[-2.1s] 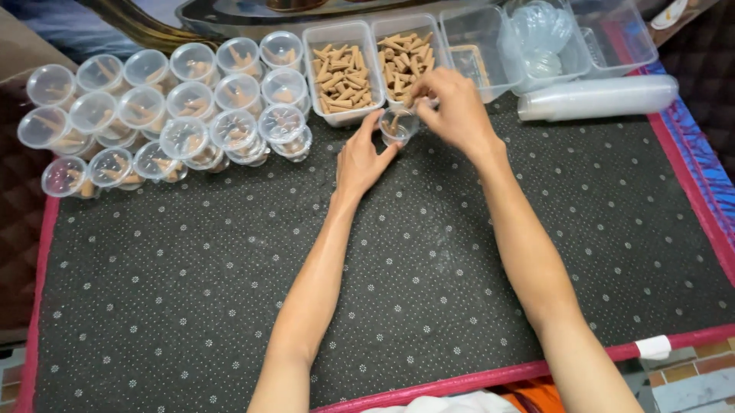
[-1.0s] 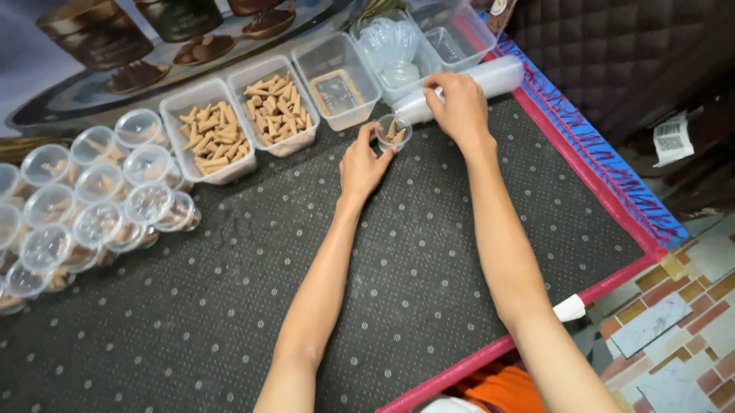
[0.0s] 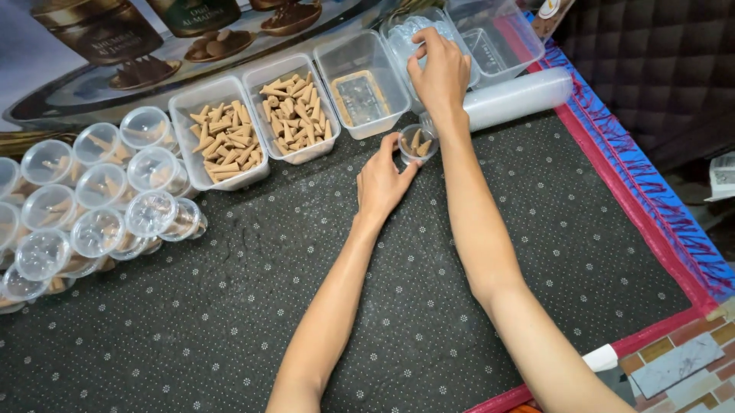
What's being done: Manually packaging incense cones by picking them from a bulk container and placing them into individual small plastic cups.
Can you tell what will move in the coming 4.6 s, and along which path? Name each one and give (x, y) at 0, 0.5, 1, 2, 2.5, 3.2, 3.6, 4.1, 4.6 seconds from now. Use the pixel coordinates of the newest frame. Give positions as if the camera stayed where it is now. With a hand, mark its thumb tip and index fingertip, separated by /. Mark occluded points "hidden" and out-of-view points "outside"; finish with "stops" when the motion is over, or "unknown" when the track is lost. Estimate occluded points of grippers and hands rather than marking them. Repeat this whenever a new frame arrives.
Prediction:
round clear plastic lid: (405, 34) (434, 112) (400, 168) (415, 195) (414, 200) (410, 196) (409, 191) stops
left hand: (418, 162)/(400, 135) (422, 167)/(395, 134) (381, 169)/(378, 163) (410, 187)/(403, 177) (411, 188)/(411, 178) (403, 182)/(401, 175) (404, 181)/(401, 167) (404, 179)/(400, 169) (400, 177)/(396, 167)
right hand: (418, 57)/(416, 43) (452, 119)/(456, 104) (415, 173)/(416, 160) (423, 176)/(425, 169) (417, 180)/(415, 169) (418, 179)/(409, 164) (405, 171)/(407, 161) (410, 171)/(408, 160) (415, 168)/(416, 155)

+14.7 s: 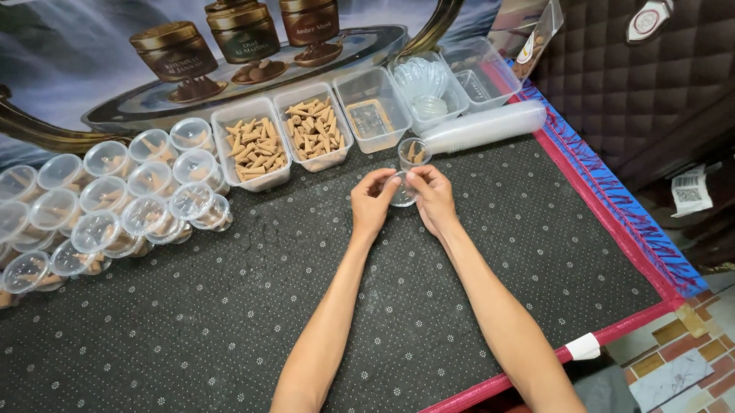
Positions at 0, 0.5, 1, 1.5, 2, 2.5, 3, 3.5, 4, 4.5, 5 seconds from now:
small clear plastic cup: (413, 153) (413, 153) (413, 153) (413, 153) (410, 161) (385, 185) (385, 187) (390, 187) (392, 182) (387, 179) (385, 181)
round clear plastic lid: (401, 188) (403, 193) (402, 191) (440, 174) (451, 168) (402, 180) (396, 181) (398, 180) (394, 174) (391, 174) (387, 179)
small bunch of brown incense cones: (415, 154) (415, 154) (415, 154) (415, 154) (413, 159) (386, 188) (389, 188) (392, 189) (394, 189) (390, 188) hidden
left hand: (401, 178)/(396, 166) (404, 181)/(401, 173) (400, 177)/(398, 168) (405, 189)/(404, 164) (415, 180)/(409, 172) (401, 199)/(383, 168) (400, 193)/(389, 165) (398, 190)/(389, 166) (389, 188)/(380, 164) (389, 186)/(377, 159) (387, 183)/(378, 172)
right hand: (407, 175)/(409, 170) (405, 177)/(404, 168) (408, 176)/(403, 166) (450, 162)/(452, 158) (468, 162)/(468, 144) (402, 186)/(395, 169) (401, 191)/(392, 172) (405, 187)/(402, 178) (413, 183)/(411, 169) (402, 189)/(403, 182) (396, 193)/(395, 186)

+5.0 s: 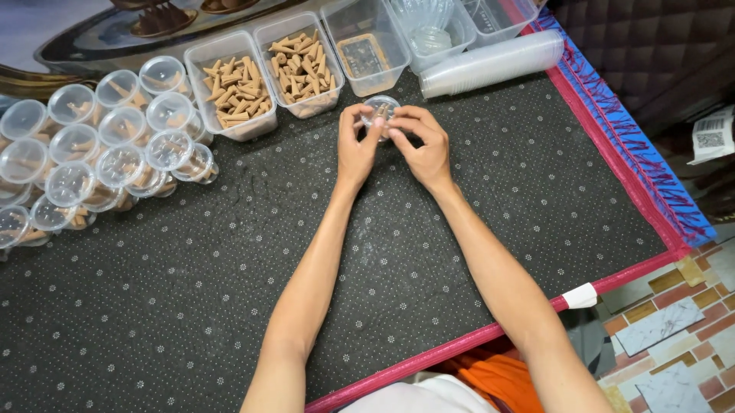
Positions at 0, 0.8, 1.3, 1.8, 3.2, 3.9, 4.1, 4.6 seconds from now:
left hand: (381, 119)/(371, 108) (383, 124)/(375, 97) (374, 118)/(372, 102) (377, 119)/(371, 101) (375, 114)/(369, 100) (385, 121)/(374, 95) (376, 112)/(371, 106) (387, 119)/(376, 93)
right hand: (390, 130)/(390, 122) (389, 131)/(395, 101) (387, 131)/(395, 105) (390, 127)/(397, 107) (388, 130)/(393, 102) (382, 142)/(392, 101) stops

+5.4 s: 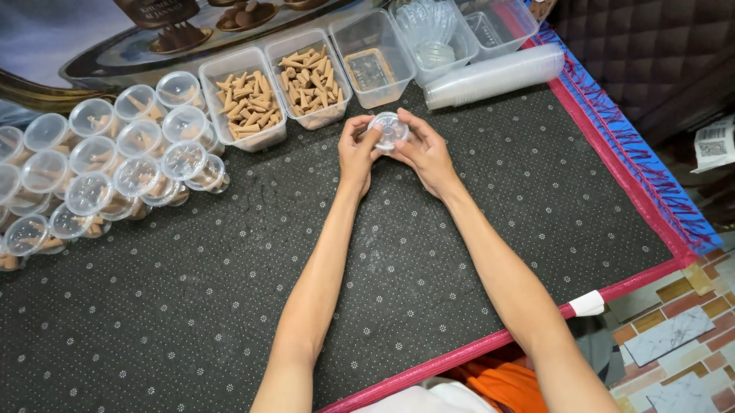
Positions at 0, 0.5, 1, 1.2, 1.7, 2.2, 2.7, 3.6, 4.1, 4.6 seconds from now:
left hand: (383, 125)/(374, 114) (395, 135)/(390, 112) (383, 123)/(392, 123) (397, 135)/(399, 119) (383, 123)/(386, 122) (382, 121)/(378, 111) (399, 133)/(393, 111) (379, 124)/(377, 117) (396, 133)/(386, 107) (381, 125)/(389, 122)
right hand: (390, 144)/(398, 113) (382, 158)/(397, 113) (389, 157)/(398, 116) (387, 159)/(398, 114) (387, 155)/(397, 113) (393, 140)/(401, 110) (391, 148)/(403, 111) (395, 143)/(400, 112) (391, 151)/(402, 112) (388, 162)/(396, 118)

